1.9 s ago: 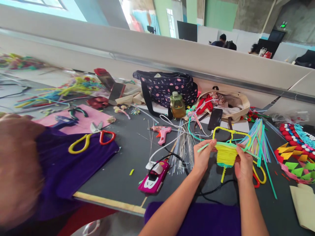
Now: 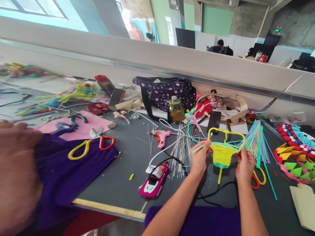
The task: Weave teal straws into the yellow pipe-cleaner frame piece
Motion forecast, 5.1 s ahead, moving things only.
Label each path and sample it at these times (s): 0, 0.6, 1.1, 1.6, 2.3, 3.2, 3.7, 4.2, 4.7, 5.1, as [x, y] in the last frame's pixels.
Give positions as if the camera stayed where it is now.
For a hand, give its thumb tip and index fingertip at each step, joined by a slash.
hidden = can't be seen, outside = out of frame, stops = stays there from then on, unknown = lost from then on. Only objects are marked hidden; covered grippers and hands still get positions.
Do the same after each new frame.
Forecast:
yellow pipe-cleaner frame with teal weaving: [223, 153] [221, 153] [220, 152] [223, 152] [227, 154] [229, 158] [229, 158] [229, 158] [228, 158] [227, 159]
left hand: [211, 141]/[210, 143] [209, 141]/[208, 142] [208, 140]/[207, 141] [210, 141]/[210, 142] [217, 145]/[216, 144] [218, 148]/[219, 146] [215, 145]/[215, 147] [216, 145]/[217, 147] [216, 145]/[216, 147] [216, 144]/[214, 147]
right hand: [244, 148]/[241, 153] [240, 149]/[239, 151] [239, 150]/[238, 152] [237, 149]/[240, 151] [240, 148]/[242, 151] [235, 150]/[235, 150] [235, 151]/[235, 151] [237, 151]/[237, 151] [236, 151]/[235, 152] [235, 152]/[234, 153]

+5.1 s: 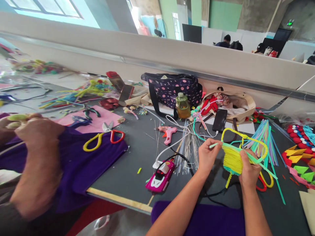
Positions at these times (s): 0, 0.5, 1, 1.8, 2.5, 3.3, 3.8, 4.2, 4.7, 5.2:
yellow pipe-cleaner frame with teal weaving: [234, 159] [233, 159] [233, 159] [233, 159] [234, 160] [234, 160] [233, 160] [232, 161] [229, 162] [230, 164]
right hand: [243, 152]/[241, 153] [242, 152]/[240, 154] [243, 152]/[242, 152] [243, 152]/[242, 152] [244, 152]/[243, 153] [244, 153]/[242, 156] [242, 155]/[241, 156] [240, 157]/[238, 158] [235, 158]/[233, 159] [237, 157]/[236, 158]

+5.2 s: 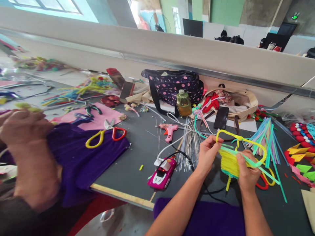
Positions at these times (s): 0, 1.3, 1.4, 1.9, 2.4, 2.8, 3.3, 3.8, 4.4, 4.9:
yellow pipe-cleaner frame with teal weaving: [231, 162] [240, 159] [241, 159] [236, 158] [234, 157] [238, 155] [228, 152] [229, 152] [229, 154] [231, 155]
left hand: [221, 144]/[222, 143] [230, 148]/[228, 149] [230, 148]/[227, 151] [229, 145]/[228, 147] [227, 142]/[227, 141] [233, 151]/[228, 157] [231, 148]/[232, 143] [232, 149]/[231, 140] [232, 149]/[231, 140] [235, 154]/[233, 142]
right hand: [239, 155]/[237, 156] [249, 152]/[248, 154] [249, 152]/[249, 152] [243, 148]/[243, 150] [240, 148]/[241, 148] [255, 147]/[244, 145] [252, 148]/[247, 148] [251, 150]/[251, 147] [255, 154]/[253, 154] [253, 155]/[252, 151]

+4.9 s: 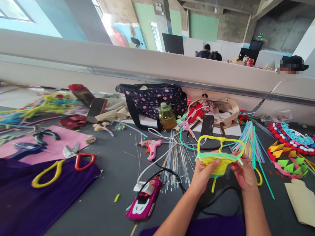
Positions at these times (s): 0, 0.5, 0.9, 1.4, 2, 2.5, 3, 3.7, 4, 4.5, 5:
yellow pipe-cleaner frame with teal weaving: [218, 163] [219, 163] [220, 162] [225, 162] [217, 162] [218, 163] [218, 163] [218, 163] [218, 163] [225, 161] [224, 162]
left hand: [221, 162]/[219, 150] [222, 165]/[220, 152] [222, 164]/[222, 155] [229, 169]/[231, 162] [217, 157]/[216, 148] [220, 160]/[218, 150] [220, 160]/[218, 150] [218, 159]/[218, 150] [219, 159]/[219, 150] [219, 156]/[221, 159] [210, 153]/[210, 148]
right hand: [238, 160]/[237, 155] [235, 157]/[236, 155] [234, 158]/[237, 156] [234, 159]/[235, 157] [235, 160]/[233, 154] [236, 155]/[232, 155] [233, 156]/[232, 155] [232, 155]/[232, 155] [233, 156]/[232, 156] [236, 155]/[238, 154] [237, 159]/[238, 157]

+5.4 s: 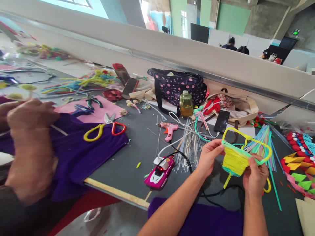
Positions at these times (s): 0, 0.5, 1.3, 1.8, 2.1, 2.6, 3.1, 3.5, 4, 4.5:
yellow pipe-cleaner frame with teal weaving: [237, 159] [236, 159] [236, 161] [238, 161] [237, 162] [236, 160] [231, 162] [234, 171] [217, 165] [217, 165]
left hand: [225, 146]/[226, 142] [225, 145]/[227, 144] [224, 145]/[226, 143] [227, 149]/[228, 146] [226, 150]/[226, 144] [226, 149]/[225, 145] [223, 146]/[220, 142] [229, 151]/[229, 147] [227, 153]/[229, 153] [228, 153]/[230, 154]
right hand: [250, 158]/[251, 157] [251, 158]/[251, 157] [250, 159]/[250, 158] [252, 159]/[251, 157] [250, 158]/[251, 157] [250, 157]/[249, 156] [262, 179]/[245, 163] [240, 161]/[240, 157] [233, 161]/[230, 158] [235, 162]/[232, 158]

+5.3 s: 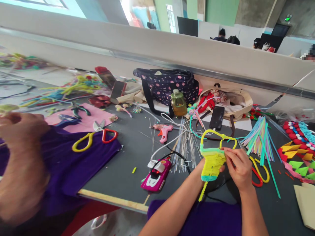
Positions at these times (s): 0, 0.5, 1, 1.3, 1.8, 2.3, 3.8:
yellow pipe-cleaner frame with teal weaving: [213, 161] [225, 163] [224, 158] [227, 158] [232, 155] [231, 157] [227, 176]
left hand: [223, 149]/[226, 154] [220, 143]/[215, 139] [216, 140]/[211, 141] [218, 142]/[215, 143] [220, 143]/[218, 144] [226, 148]/[224, 147] [230, 152]/[229, 154]
right hand: [229, 157]/[223, 152] [237, 155]/[233, 148] [237, 155]/[232, 143] [231, 152]/[233, 146] [243, 146]/[255, 141] [234, 151]/[232, 150] [232, 151]/[232, 154]

